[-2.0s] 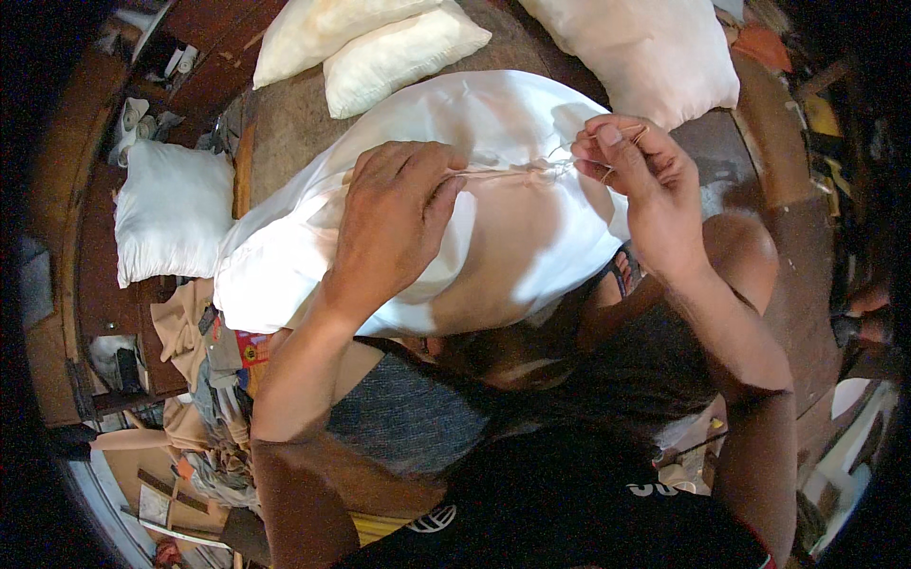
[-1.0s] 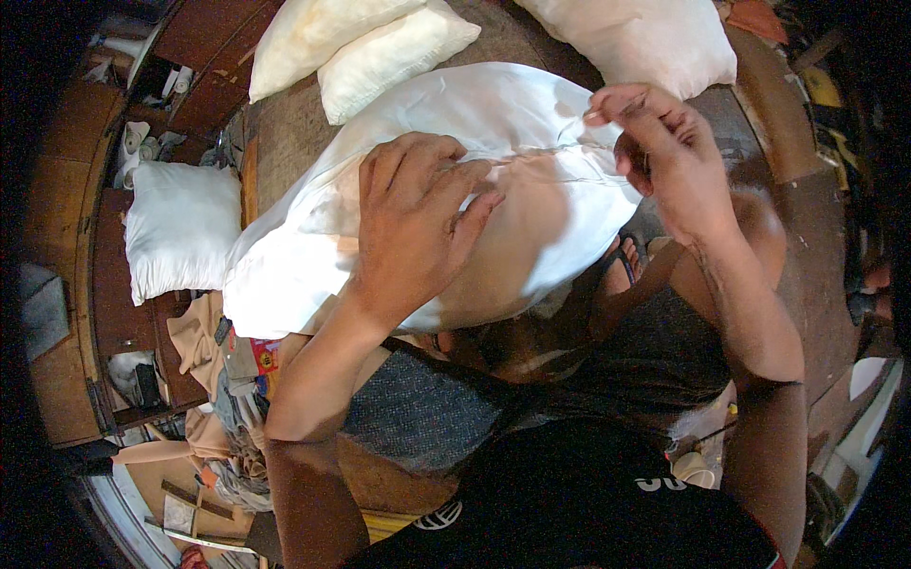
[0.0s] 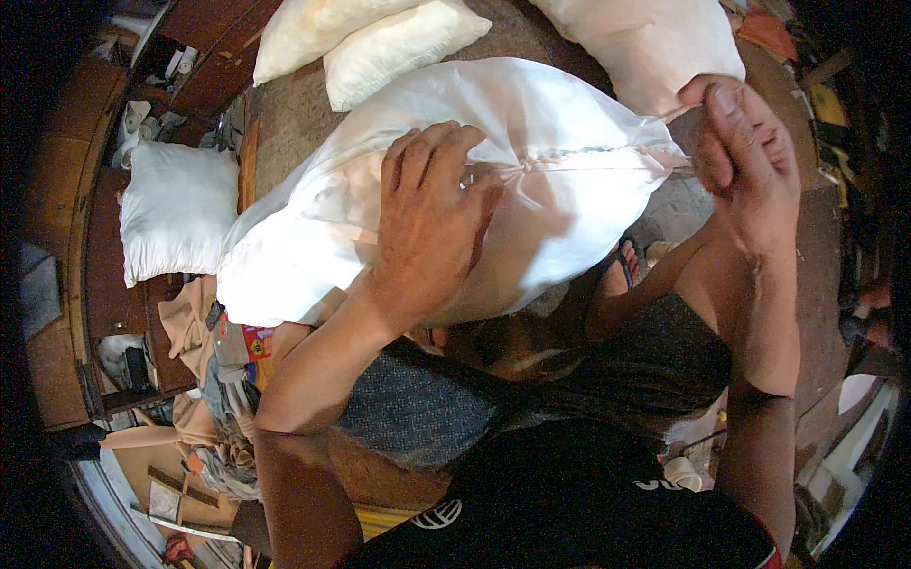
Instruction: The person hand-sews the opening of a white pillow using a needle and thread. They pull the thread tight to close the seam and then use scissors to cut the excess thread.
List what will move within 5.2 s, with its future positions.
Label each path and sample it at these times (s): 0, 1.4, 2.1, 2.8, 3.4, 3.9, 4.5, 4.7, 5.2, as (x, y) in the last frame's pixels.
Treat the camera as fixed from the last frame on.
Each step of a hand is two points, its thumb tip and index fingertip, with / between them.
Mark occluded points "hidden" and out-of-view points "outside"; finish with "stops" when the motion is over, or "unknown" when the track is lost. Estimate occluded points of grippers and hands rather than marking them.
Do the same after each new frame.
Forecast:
sewing needle with thread: (680, 110) hidden hidden hidden hidden hidden (523, 314) (550, 298) hidden
left hand: (491, 198)/(491, 178) (485, 189)/(496, 164) (491, 190)/(498, 162) (483, 213)/(492, 199) (488, 225)/(506, 204) (487, 225)/(504, 208) (511, 338)/(541, 274) (524, 340)/(539, 289) (310, 195)/(330, 177)
right hand: (718, 87)/(681, 85) (642, 147)/(641, 125) (592, 416)/(560, 389) (581, 414)/(552, 395) (615, 435)/(590, 415) (630, 433)/(606, 410) (593, 332)/(572, 327) (574, 329)/(564, 316) (857, 157)/(840, 127)

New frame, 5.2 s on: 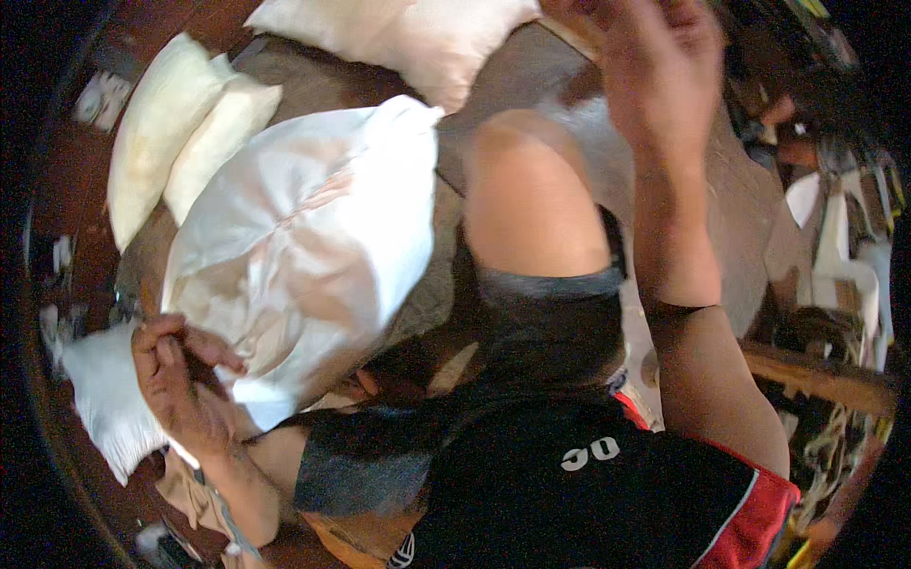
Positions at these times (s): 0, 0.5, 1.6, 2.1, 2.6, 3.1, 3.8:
large white satin pillow with open seam: (306, 249) (306, 249) (295, 286) stops
orange-handled scissors: hidden (552, 254) (463, 245) (424, 338) (435, 330) (430, 326) (426, 319)
left hand: (164, 342)/(173, 320) (180, 306)/(183, 286) (308, 265)/(296, 250) (319, 272)/(300, 242) (319, 267)/(304, 242) (317, 265)/(304, 253) (312, 268)/(301, 252)
right hand: outside (562, 242)/(564, 237) (485, 241)/(434, 268) (435, 359)/(437, 384) (452, 324)/(445, 390) (448, 311)/(444, 387) (446, 290)/(444, 381)

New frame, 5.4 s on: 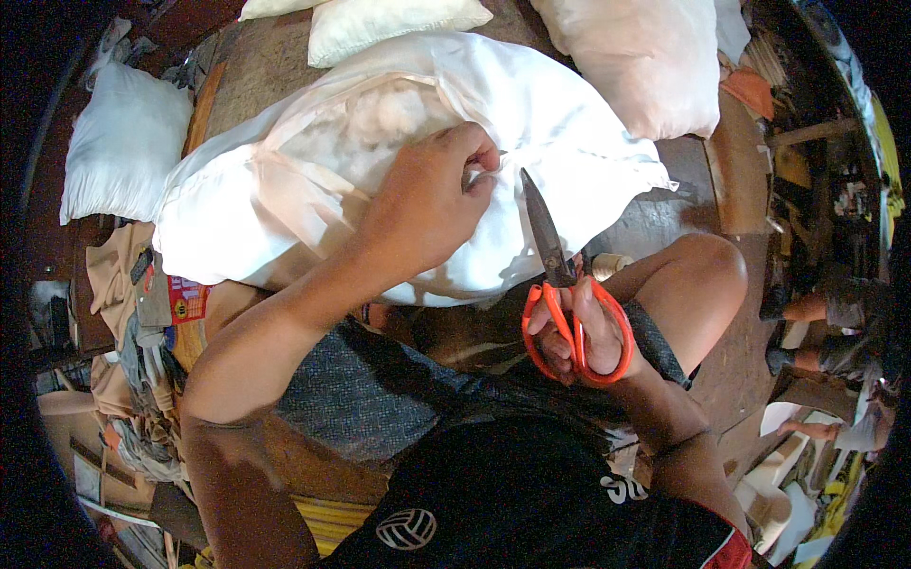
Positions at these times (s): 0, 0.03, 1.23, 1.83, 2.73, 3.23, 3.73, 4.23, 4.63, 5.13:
sewing needle with thread: (491, 156) (492, 156) (488, 169) (490, 171) (491, 171) (486, 165) (485, 174) stops

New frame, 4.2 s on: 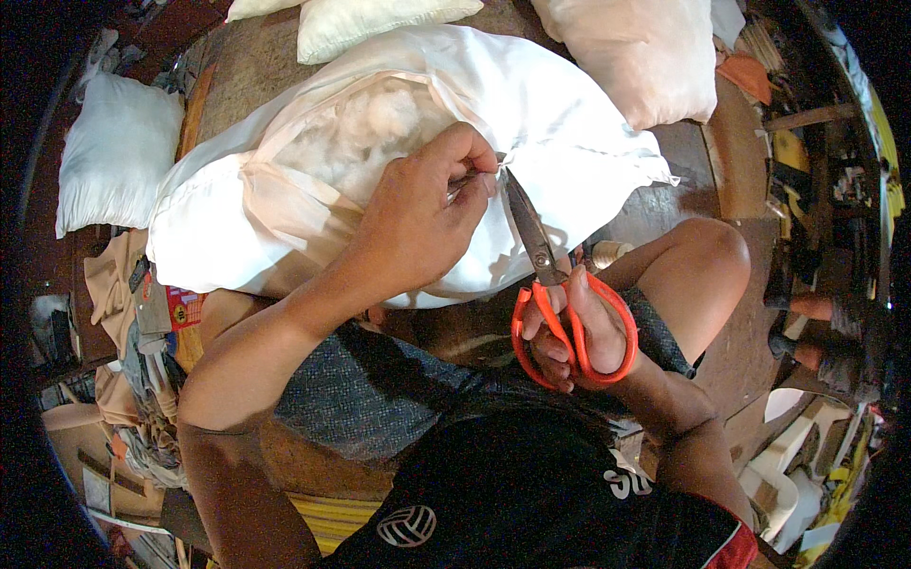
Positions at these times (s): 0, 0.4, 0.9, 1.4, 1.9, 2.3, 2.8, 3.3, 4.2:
sewing needle with thread: (473, 175) (473, 175) (480, 176) (487, 163) (488, 142) (486, 138) (337, 177) (347, 157) (438, 13)
orange-handled scissors: (551, 280) (550, 278) (557, 279) (556, 282) (555, 278) (548, 279) (768, 270) hidden hidden
left hand: (479, 181)/(482, 169) (487, 180)/(484, 167) (489, 184)/(488, 170) (484, 173)/(479, 163) (477, 148)/(471, 145) (477, 137)/(472, 131) (324, 185)/(361, 134) (212, 127)/(221, 63) (275, 122)/(192, 86)
right hand: (581, 265)/(528, 340) (583, 266)/(527, 339) (592, 260)/(536, 339) (586, 266)/(538, 340) (570, 277)/(525, 327) (564, 271)/(532, 326) (793, 259)/(773, 245) (638, 267)/(642, 271) (639, 175)/outside

